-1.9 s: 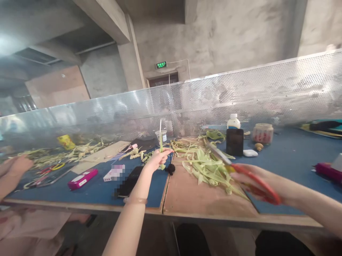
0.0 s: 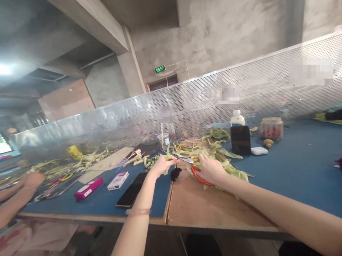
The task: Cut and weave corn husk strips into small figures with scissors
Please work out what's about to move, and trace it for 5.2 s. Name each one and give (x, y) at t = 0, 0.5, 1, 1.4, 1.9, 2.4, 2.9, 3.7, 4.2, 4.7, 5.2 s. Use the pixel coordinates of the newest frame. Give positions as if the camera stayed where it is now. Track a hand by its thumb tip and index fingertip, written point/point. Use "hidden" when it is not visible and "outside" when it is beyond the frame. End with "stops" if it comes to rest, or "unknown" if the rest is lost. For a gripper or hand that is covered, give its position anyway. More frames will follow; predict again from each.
red and yellow handled scissors: (195, 169) (194, 170) (195, 169) (195, 168) (195, 168) (194, 167) (200, 157) (231, 164) stops
bundle of green corn husk strips: (168, 155) (168, 155) (168, 154) (168, 154) (168, 154) (168, 154) (165, 153) (170, 151) (158, 158) (160, 149) (180, 153)
left hand: (179, 161)/(179, 163) (180, 162)/(179, 163) (180, 160)/(179, 162) (180, 159)/(179, 161) (181, 160)/(180, 161) (180, 160)/(180, 162) (178, 156)/(179, 158) (181, 155)/(180, 156) (185, 161)/(183, 158) (182, 157)/(184, 156) (183, 133)/(189, 136)
right hand: (194, 167)/(199, 163) (194, 165)/(199, 162) (193, 165)/(198, 162) (193, 165)/(199, 161) (192, 165)/(198, 161) (191, 166)/(198, 161) (199, 156)/(205, 152) (202, 159)/(201, 155) (201, 150)/(203, 156) (205, 153)/(204, 157) (205, 151)/(208, 155)

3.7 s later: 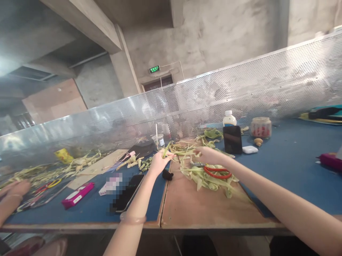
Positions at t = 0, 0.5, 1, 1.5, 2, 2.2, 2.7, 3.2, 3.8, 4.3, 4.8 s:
bundle of green corn husk strips: (164, 153) (152, 160) (154, 150) (173, 154) (183, 151) (185, 149) (186, 150) (191, 147) (193, 153) stops
left hand: (175, 156)/(174, 157) (179, 161)/(177, 159) (176, 158)/(178, 157) (176, 134)/(182, 137) (182, 136)/(186, 131) (188, 137)/(192, 133) (181, 131)/(192, 130) (192, 141)/(195, 135) (196, 144)/(200, 144) (198, 146)/(200, 146) (197, 146)/(199, 147)
right hand: (196, 159)/(195, 156) (195, 151)/(197, 157) (197, 154)/(197, 158) (199, 151)/(202, 155) (190, 162)/(185, 162) (184, 168)/(185, 172) (186, 163)/(197, 173) (188, 158)/(196, 169) (203, 137)/(198, 134) (203, 137)/(202, 141) (201, 141)/(199, 143)

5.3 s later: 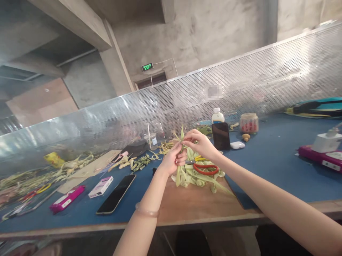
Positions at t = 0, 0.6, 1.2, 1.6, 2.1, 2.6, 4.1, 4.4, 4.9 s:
bundle of green corn husk strips: (180, 154) (182, 151) (175, 146) (171, 146) (160, 149) (162, 150) (156, 180) (155, 181) (158, 184)
left hand: (183, 145)/(185, 145) (183, 145)/(186, 147) (177, 142)/(180, 142) (175, 143)/(178, 141) (158, 137)/(162, 132) (159, 137)/(162, 130) (157, 171)/(161, 173) (161, 185)/(163, 173) (168, 192)/(170, 180)
right hand: (184, 143)/(184, 143) (187, 139)/(187, 142) (175, 133)/(176, 136) (169, 132)/(172, 133) (168, 142)/(167, 148) (163, 165)/(164, 170) (160, 182)/(163, 191) (162, 186)/(165, 193) (170, 182)/(172, 184)

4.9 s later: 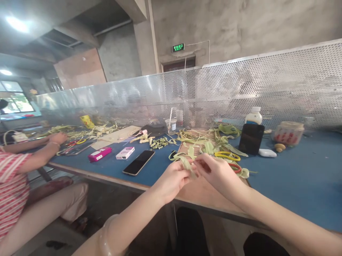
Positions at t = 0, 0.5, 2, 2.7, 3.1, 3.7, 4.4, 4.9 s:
bundle of green corn husk strips: (185, 163) (191, 165) (198, 163) (207, 167) (211, 165) stops
left hand: (196, 172)/(199, 163) (203, 179)/(206, 163) (209, 175)/(213, 163) (220, 178)/(222, 165) (216, 176)/(216, 171) (216, 177)/(216, 175) (216, 174)/(216, 172) (217, 173)/(218, 170)
right hand: (198, 165)/(198, 167) (203, 172)/(201, 177) (208, 176)/(213, 180) (216, 181)/(220, 184) (216, 178)/(222, 183) (221, 175)/(225, 177) (217, 174)/(219, 177) (213, 176)/(215, 180)

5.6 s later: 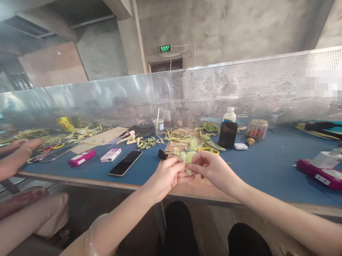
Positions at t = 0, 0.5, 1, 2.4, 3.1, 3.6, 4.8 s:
left hand: (189, 163)/(191, 164) (189, 162)/(192, 161) (191, 163)/(191, 166) (186, 167)/(189, 164) (188, 167)/(192, 161) (189, 165)/(194, 161) (191, 167)/(192, 172)
right hand: (189, 166)/(194, 166) (193, 159)/(193, 164) (189, 169)/(194, 172) (190, 172)/(193, 169) (193, 173)/(192, 168) (192, 171)/(192, 169) (197, 171)/(194, 171)

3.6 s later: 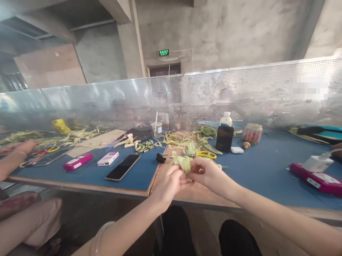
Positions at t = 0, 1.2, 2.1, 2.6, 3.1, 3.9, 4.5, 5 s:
bundle of green corn husk strips: (184, 164) (188, 166) (192, 168) (191, 167) (190, 171) (197, 184) (197, 190) (204, 200)
left hand: (187, 169)/(191, 166) (188, 171)/(189, 176) (191, 173)/(191, 178) (192, 169)/(195, 172) (195, 178)/(195, 183) (193, 194)/(193, 200) (199, 197)/(201, 197) (202, 218)/(204, 218)
right hand: (190, 176)/(189, 173) (194, 176)/(192, 175) (198, 179)/(197, 180) (194, 176)/(194, 177) (193, 185)/(193, 183) (198, 164)/(190, 170) (204, 183)/(197, 190) (208, 161)/(213, 173)

